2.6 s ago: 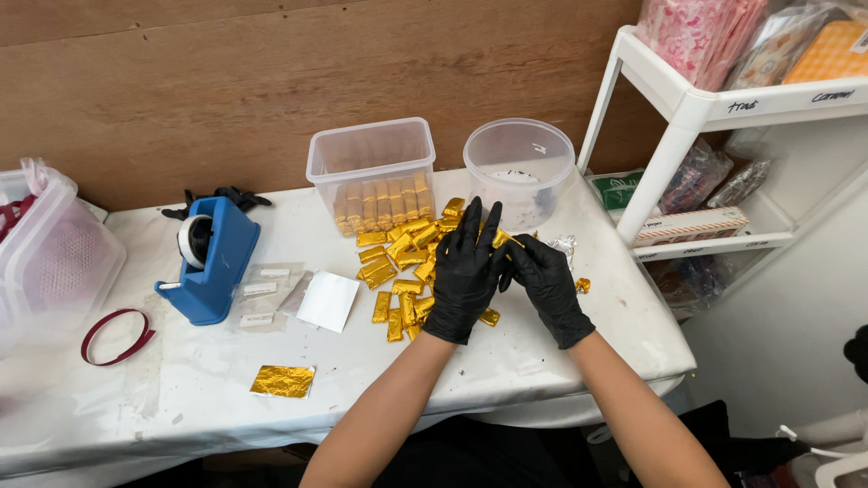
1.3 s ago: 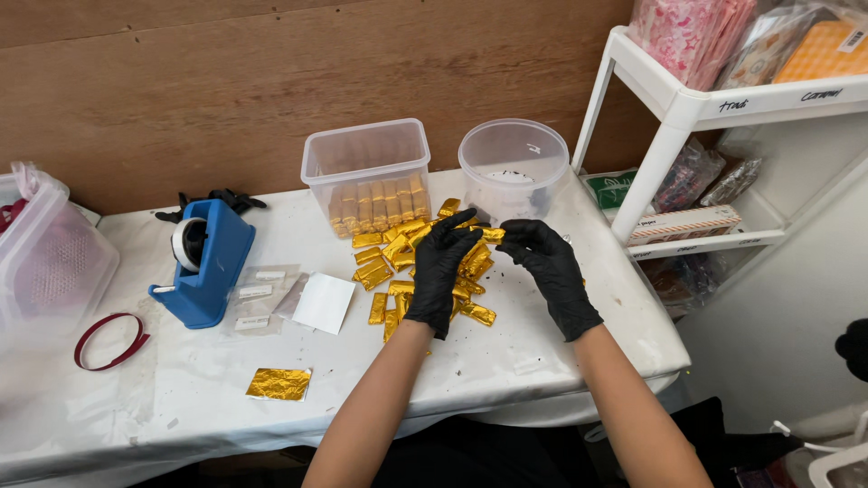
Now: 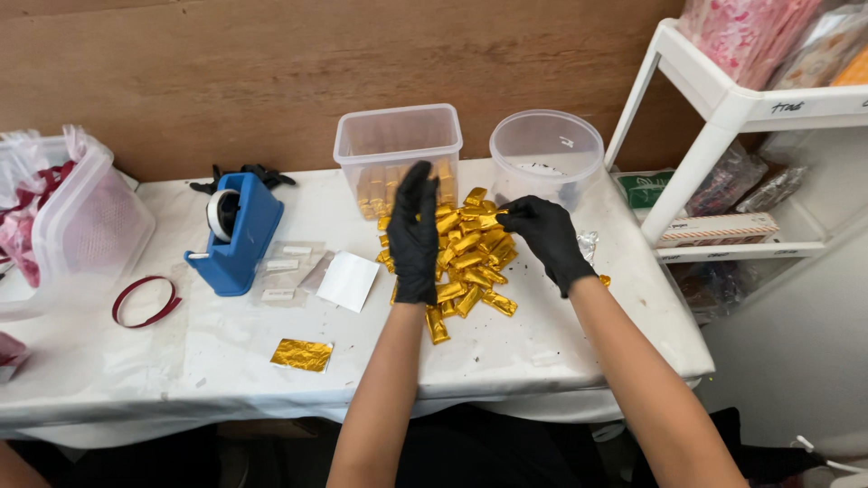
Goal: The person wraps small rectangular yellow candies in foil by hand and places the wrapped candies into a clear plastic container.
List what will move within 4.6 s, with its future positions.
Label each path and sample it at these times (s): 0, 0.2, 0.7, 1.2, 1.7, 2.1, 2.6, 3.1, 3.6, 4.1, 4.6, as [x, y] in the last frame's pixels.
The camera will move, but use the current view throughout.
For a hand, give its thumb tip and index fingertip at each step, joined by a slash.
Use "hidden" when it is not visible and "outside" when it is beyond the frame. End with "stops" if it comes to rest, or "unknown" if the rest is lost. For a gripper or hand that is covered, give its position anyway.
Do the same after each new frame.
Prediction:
gold and silver foil wrapper: [349, 281] [349, 281] [349, 281] [348, 280] [361, 253] [411, 211] [504, 241] [511, 249] [496, 231] [521, 250] [511, 228]
left hand: [430, 184]/[419, 160] [381, 189]/[383, 168] [360, 191]/[368, 179] [299, 249]/[306, 241] [321, 250]/[314, 244] [418, 230]/[391, 200] [495, 227]/[484, 209] [519, 240]/[506, 238] [502, 212]/[490, 226] [515, 227]/[507, 243] [505, 205]/[509, 217]
right hand: [497, 219]/[504, 209] [482, 211]/[489, 207] [472, 214]/[477, 206] [359, 270]/[366, 249] [368, 246]/[374, 239] [439, 220]/[443, 209] [507, 235]/[514, 215] [521, 249]/[537, 240] [544, 177]/[537, 172] [556, 185]/[553, 167] [536, 146]/[541, 123]

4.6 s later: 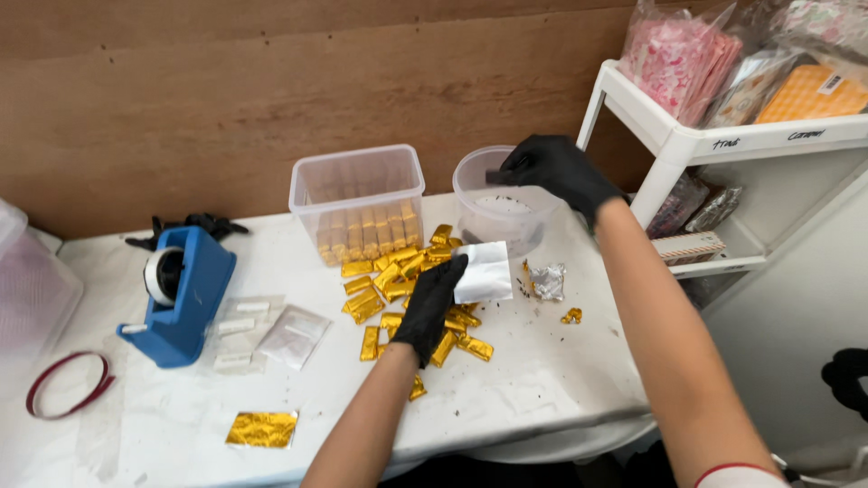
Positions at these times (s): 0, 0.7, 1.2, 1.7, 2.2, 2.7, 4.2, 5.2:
gold and silver foil wrapper: [483, 272] [486, 279] [483, 282] [486, 281] [491, 291] [485, 288] [474, 295] [484, 298]
dark chocolate piece: [499, 178] [495, 270] [484, 276] [490, 276] [488, 284] [483, 283] hidden hidden
left hand: [476, 253]/[480, 262] [476, 256]/[479, 267] [475, 259]/[478, 267] [494, 269]/[486, 264] [492, 283]/[484, 270] [477, 278]/[472, 267] [478, 289]/[478, 266] [472, 268]/[465, 243]
right hand: [501, 189]/[504, 166] [498, 268]/[503, 255] [492, 273]/[501, 256] [517, 244]/[526, 230] [498, 281]/[502, 260] [497, 282]/[498, 265] [500, 293]/[490, 288] [491, 287]/[494, 259]

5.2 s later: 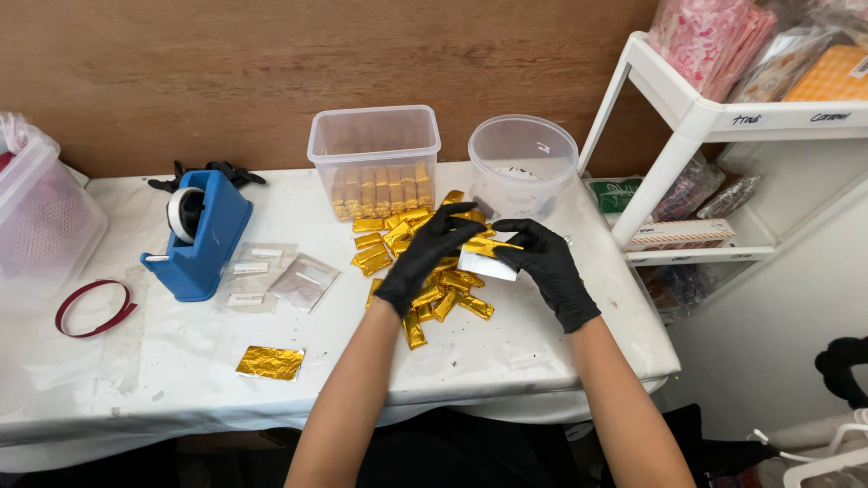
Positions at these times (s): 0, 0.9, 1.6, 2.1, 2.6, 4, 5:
gold and silver foil wrapper: [490, 255] [491, 248] [487, 241] [489, 232] [503, 229] [504, 238] [501, 240]
left hand: [481, 227]/[475, 205] [497, 250]/[490, 228] [485, 243]/[482, 225] [503, 260]/[495, 223] [489, 233]/[481, 217] [490, 225]/[485, 216] [479, 233]/[479, 231]
right hand: [497, 250]/[502, 225] [498, 251]/[501, 225] [495, 261]/[497, 240] [511, 238]/[515, 227] [521, 227]/[522, 223] [525, 228]/[519, 245] [525, 229]/[519, 250]

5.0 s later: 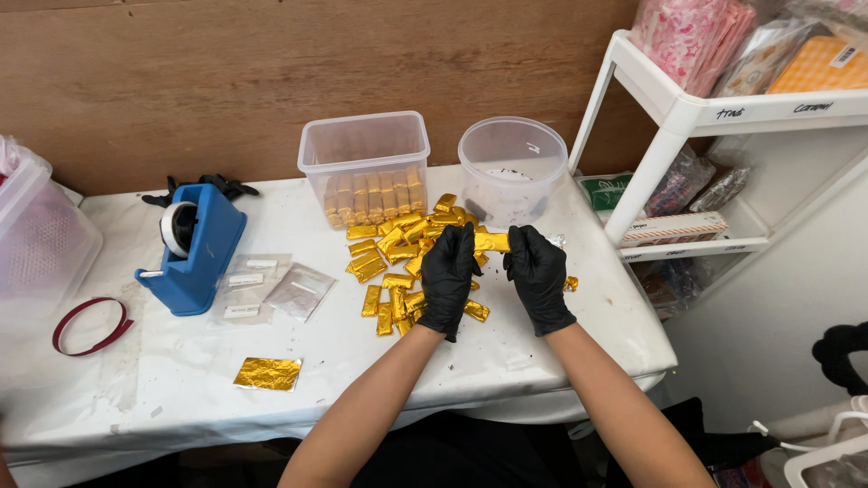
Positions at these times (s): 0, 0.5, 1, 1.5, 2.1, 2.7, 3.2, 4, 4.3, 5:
left hand: [470, 236]/[470, 233] [476, 235]/[471, 249] [474, 233]/[473, 239] [488, 232]/[481, 228] [486, 236]/[480, 230] [486, 239]/[481, 232] [484, 237]/[480, 233] [480, 236]/[476, 228] [481, 239]/[477, 230] [490, 248]/[483, 234]
right hand: [515, 230]/[509, 251] [520, 229]/[517, 241] [518, 232]/[517, 242] [523, 222]/[518, 236] [502, 237]/[508, 226] [501, 234]/[504, 234] [504, 238]/[507, 217] [504, 234]/[515, 217] [499, 240]/[499, 253] [502, 244]/[509, 240]

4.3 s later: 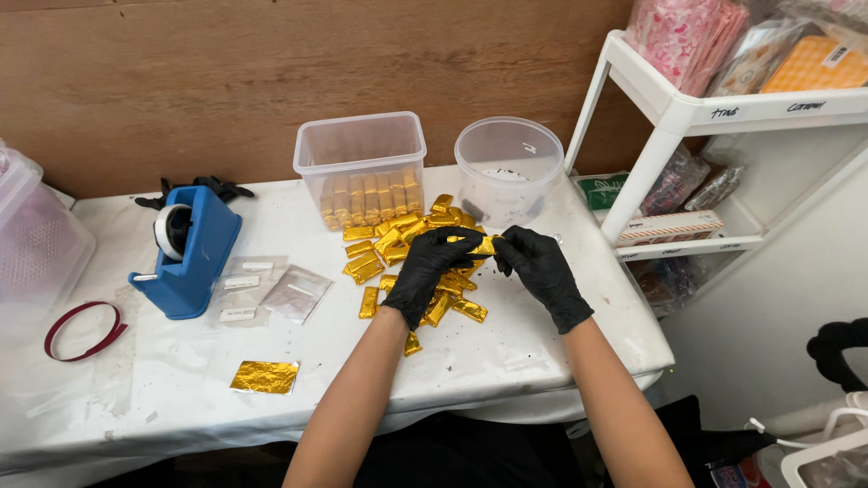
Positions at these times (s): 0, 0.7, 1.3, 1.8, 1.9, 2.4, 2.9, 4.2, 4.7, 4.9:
gold and silver foil wrapper: [479, 245] [478, 245] [476, 244] [483, 239] [485, 240] [487, 245] [494, 238] [495, 248] stops
left hand: [480, 240]/[476, 231] [489, 249]/[482, 235] [486, 245]/[477, 230] [486, 236]/[484, 224] [487, 236]/[483, 227] [488, 242]/[480, 235] [473, 223]/[471, 214] [482, 235]/[480, 248] [488, 244]/[481, 247] [477, 234]/[477, 224]
right hand: [498, 241]/[498, 254] [501, 245]/[508, 241] [488, 249]/[499, 241] [521, 231]/[508, 250] [569, 218]/[538, 236] [502, 236]/[498, 247] [508, 232]/[506, 234] stops

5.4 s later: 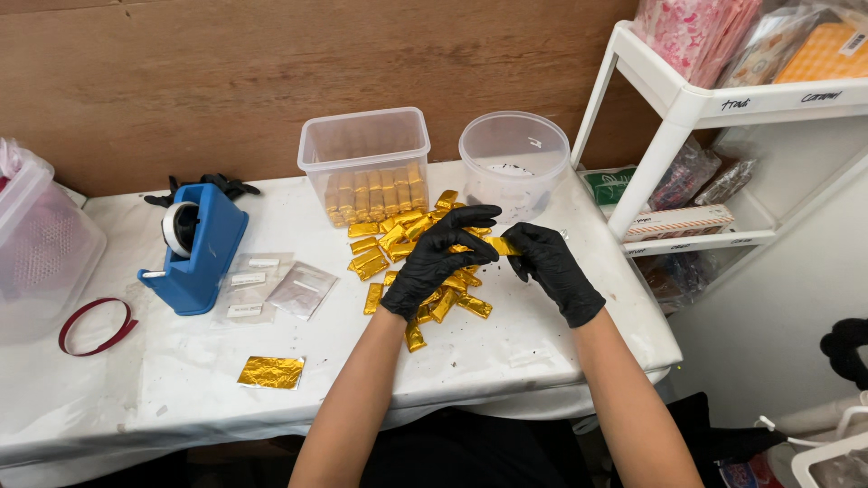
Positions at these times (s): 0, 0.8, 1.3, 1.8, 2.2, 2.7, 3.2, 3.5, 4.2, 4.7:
gold and silver foil wrapper: [499, 245] [498, 236] [493, 238] [484, 237] [485, 229] [495, 219] [482, 234] [478, 226] [488, 230] [441, 248]
left hand: [492, 260]/[495, 248] [510, 218]/[511, 215] [499, 216]/[499, 199] [485, 227]/[475, 208] [490, 238]/[469, 203] [492, 223]/[477, 189] [475, 225]/[470, 212] [473, 224]/[462, 206] [392, 195]/[396, 169] [304, 237]/[330, 220]
right hand: [510, 233]/[506, 240] [510, 229]/[506, 229] [503, 231]/[499, 228] [491, 232]/[489, 225] [490, 233]/[489, 224] [509, 220]/[507, 210] [476, 241]/[479, 222] [483, 243]/[502, 197] [492, 235]/[502, 212] [442, 246]/[447, 231]

